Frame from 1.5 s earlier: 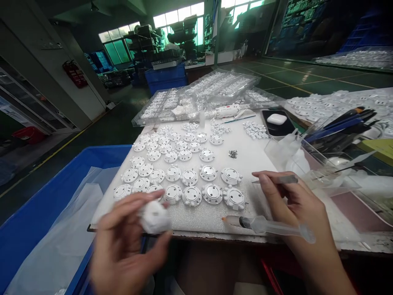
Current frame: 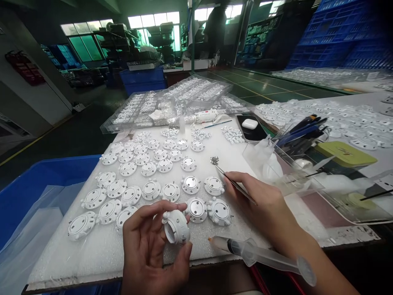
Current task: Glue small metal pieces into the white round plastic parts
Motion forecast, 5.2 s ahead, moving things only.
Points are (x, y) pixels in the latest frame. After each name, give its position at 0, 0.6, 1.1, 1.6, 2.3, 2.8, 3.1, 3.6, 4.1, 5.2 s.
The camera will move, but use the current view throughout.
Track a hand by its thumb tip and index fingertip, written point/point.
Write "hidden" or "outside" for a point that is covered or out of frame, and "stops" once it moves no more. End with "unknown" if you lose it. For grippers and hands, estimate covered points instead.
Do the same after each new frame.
white round plastic part: (176, 226) (175, 227) (176, 227) (177, 220) (181, 200) (181, 200) (181, 201) (185, 205) (186, 206) (186, 209)
metal tweezers: (236, 186) (235, 186) (234, 187) (247, 187) (229, 172) (231, 173) (262, 169) (214, 182) (219, 183) (219, 185)
tiny metal piece: hidden hidden hidden (214, 167) (188, 193) (187, 195) hidden hidden hidden hidden
left hand: (185, 229)/(160, 209) (184, 230)/(159, 209) (184, 230)/(160, 210) (186, 224)/(162, 203) (191, 211)/(174, 185) (189, 211)/(175, 185) (190, 213)/(174, 186) (192, 217)/(180, 189) (194, 217)/(181, 191) (193, 221)/(178, 195)
right hand: (228, 183)/(228, 179) (229, 183)/(223, 181) (226, 186)/(222, 181) (233, 183)/(231, 179) (219, 163)/(218, 178) (220, 167)/(216, 181) (238, 161)/(224, 158) (190, 198)/(193, 190) (200, 185)/(196, 187) (198, 191)/(196, 186)

